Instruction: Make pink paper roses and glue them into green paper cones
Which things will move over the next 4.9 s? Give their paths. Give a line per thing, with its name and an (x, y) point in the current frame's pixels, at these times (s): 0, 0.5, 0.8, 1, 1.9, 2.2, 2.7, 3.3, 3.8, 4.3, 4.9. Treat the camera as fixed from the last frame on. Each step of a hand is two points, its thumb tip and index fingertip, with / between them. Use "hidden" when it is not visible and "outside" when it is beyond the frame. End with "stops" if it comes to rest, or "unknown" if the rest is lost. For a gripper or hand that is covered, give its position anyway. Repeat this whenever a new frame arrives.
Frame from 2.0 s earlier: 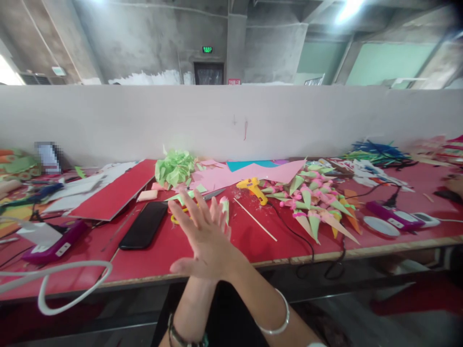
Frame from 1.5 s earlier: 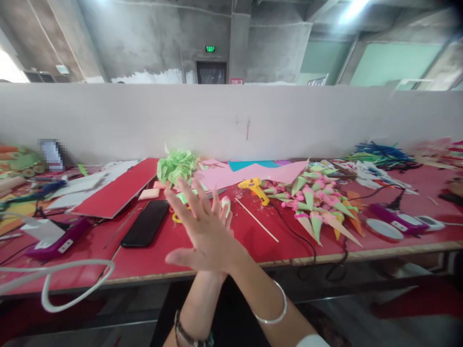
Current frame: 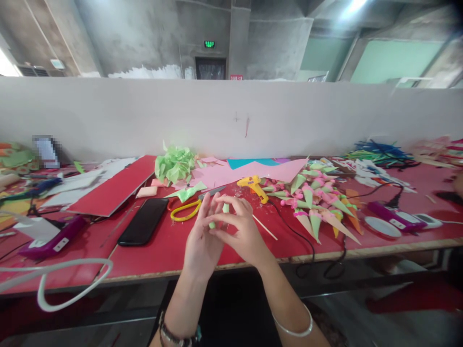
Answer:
green paper cone with pink rose: (226, 207) (226, 207) (226, 207) (226, 207) (226, 207) (226, 207) (226, 193) (220, 191) (217, 187) stops
small light green ball: (212, 225) (230, 206) (227, 199) (225, 192) (227, 188) (228, 187) (230, 187) (231, 185) (234, 184) (233, 188) (237, 181)
left hand: (212, 215)/(209, 194) (226, 204)/(232, 211) (227, 200)/(231, 202) (226, 196)/(229, 196) (227, 202)/(230, 206) (225, 196)/(228, 197) (228, 209)/(227, 197) (221, 206)/(220, 197) (222, 199)/(214, 189) (221, 195)/(214, 187) (223, 197)/(218, 188)
right hand: (210, 230)/(207, 222) (229, 210)/(227, 206) (227, 205)/(219, 198) (225, 201)/(216, 194) (225, 204)/(221, 202) (230, 195)/(227, 193) (232, 190)/(229, 189) (231, 191)/(229, 189) (235, 187)/(230, 192) (230, 194)/(231, 193) (240, 183)/(234, 184)

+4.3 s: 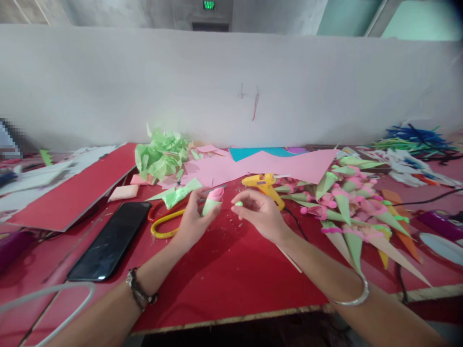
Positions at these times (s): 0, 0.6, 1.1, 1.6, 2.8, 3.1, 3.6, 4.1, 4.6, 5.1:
green paper cone with pink rose: (212, 203) (213, 205) (216, 208) (221, 213) (219, 210) (215, 218) (204, 220) stops
small light green ball: (239, 204) (246, 191) (244, 193) (241, 195) (234, 197) (230, 211) (218, 201) stops
light green lump of craft material: (173, 197) (173, 197) (173, 197) (173, 197) (173, 197) (173, 197) (181, 196) (210, 219) (214, 220) (208, 210)
left hand: (219, 205)/(211, 190) (222, 207)/(215, 192) (225, 212)/(219, 194) (229, 219)/(223, 196) (226, 212)/(228, 198) (224, 218)/(223, 209) (190, 197)/(182, 186) (226, 229)/(217, 209) (222, 224)/(216, 209) (218, 211)/(205, 199)
right hand: (233, 206)/(235, 203) (248, 189)/(239, 189) (244, 193)/(243, 195) (241, 196)/(237, 191) (240, 197)/(232, 192) (247, 192)/(240, 192) (245, 195)/(240, 199) (226, 220)/(221, 214) (220, 229)/(219, 224) (235, 205)/(233, 208)

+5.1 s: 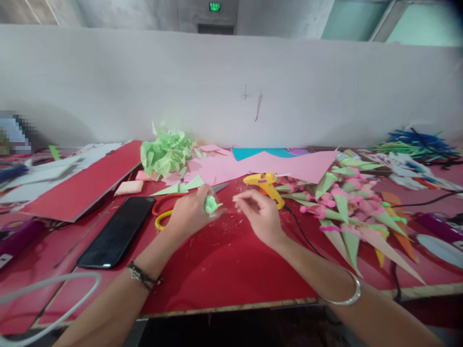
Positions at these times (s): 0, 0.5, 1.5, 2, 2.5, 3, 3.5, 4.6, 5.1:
green paper cone with pink rose: (206, 214) (206, 214) (219, 212) (223, 215) (222, 214) (223, 217) (222, 217) (216, 226) (216, 226)
light green lump of craft material: (211, 204) (161, 198) (169, 197) (169, 197) (169, 197) (169, 197) (169, 197) (198, 198) (215, 210)
left hand: (219, 206)/(207, 195) (207, 200)/(199, 189) (225, 210)/(225, 201) (227, 216)/(227, 201) (226, 212)/(229, 203) (229, 216)/(231, 207) (229, 215)/(230, 207) (210, 205)/(204, 185) (226, 219)/(222, 196)
right hand: (236, 200)/(234, 203) (233, 202)/(232, 205) (236, 198)/(236, 203) (235, 200)/(237, 202) (229, 209)/(226, 208) (227, 209)/(228, 208) (231, 203)/(233, 203) (229, 208)/(225, 206) (225, 215)/(221, 211)

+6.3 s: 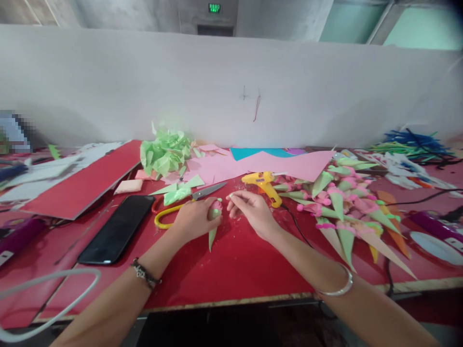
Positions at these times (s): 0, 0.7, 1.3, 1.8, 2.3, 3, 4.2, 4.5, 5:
green paper cone with pink rose: (213, 222) (214, 196) (211, 205) (207, 202) (208, 202) (216, 208) (223, 209) (222, 209) (213, 207)
small light green ball: hidden (225, 185) (220, 184) (218, 183) (218, 181) (222, 182) (221, 183) (219, 183) (216, 184)
left hand: (220, 216)/(218, 202) (220, 198)/(220, 196) (217, 199)/(215, 197) (215, 198)/(213, 201) (211, 190)/(215, 201) (217, 193)/(225, 193) (221, 198)/(227, 196) (218, 195)/(225, 196) (213, 195)/(219, 198)
right hand: (232, 196)/(230, 202) (230, 201)/(223, 200) (228, 203)/(232, 204) (230, 201)/(230, 200) (230, 200)/(228, 199) (232, 199)/(229, 199) (232, 198)/(229, 200) (233, 197)/(228, 201) (236, 223)/(232, 226)

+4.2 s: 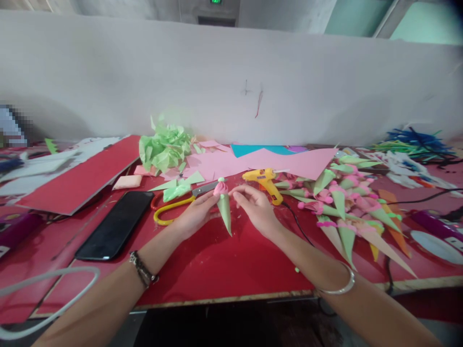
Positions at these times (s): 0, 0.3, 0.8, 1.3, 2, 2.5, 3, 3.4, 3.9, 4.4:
green paper cone with pink rose: (224, 205) (223, 206) (213, 205) (205, 204) (205, 203) (208, 205) (210, 212) (204, 211) (209, 219) (209, 219)
small light green ball: (221, 179) (219, 179) (216, 180) (213, 177) (209, 176) (214, 176) (217, 188) (203, 187) (210, 194) hidden
light green lump of craft material: (176, 192) (176, 192) (176, 192) (176, 192) (176, 192) (176, 192) (176, 192) (176, 192) (183, 190) (205, 198)
tiny light green pellet: (297, 270) (297, 270) (297, 270) (286, 269) (209, 191) hidden hidden hidden hidden hidden
left hand: (221, 195)/(227, 193) (218, 192)/(225, 192) (213, 191)/(219, 195) (205, 189)/(217, 187) (210, 187)/(219, 184) (215, 189)/(221, 180) (215, 195)/(221, 198) (206, 189)/(205, 196) (191, 197)/(189, 180) (214, 204)/(212, 187)
right hand: (233, 194)/(229, 197) (234, 194)/(229, 197) (237, 220)/(232, 223) (284, 269)/(279, 273) (215, 192)/(212, 191) (214, 194)/(221, 190) (224, 184)/(225, 184) (227, 184)/(226, 185) (226, 187)/(225, 190) (215, 200)/(213, 199)

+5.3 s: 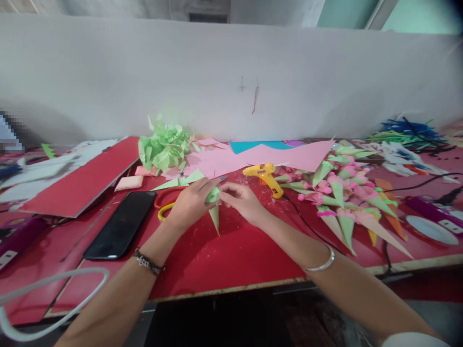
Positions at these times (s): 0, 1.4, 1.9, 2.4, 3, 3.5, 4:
green paper cone with pink rose: (214, 214) (215, 212) (218, 201) (222, 203) (222, 199) (222, 198) (213, 212)
small light green ball: hidden (218, 187) (215, 176) (222, 176) (223, 172) (221, 171) (225, 191)
light green lump of craft material: (213, 196) (173, 193) stops
left hand: (218, 199)/(222, 183) (218, 204)/(217, 184) (220, 197)/(216, 180) (225, 196)/(227, 187) (225, 195)/(227, 180) (222, 194)/(221, 177) (218, 199)/(213, 184)
right hand: (219, 194)/(218, 195) (225, 186)/(226, 186) (228, 183)/(227, 180) (224, 189)/(221, 188) (225, 186)/(225, 177) (227, 184)/(226, 179) (232, 184)/(230, 184)

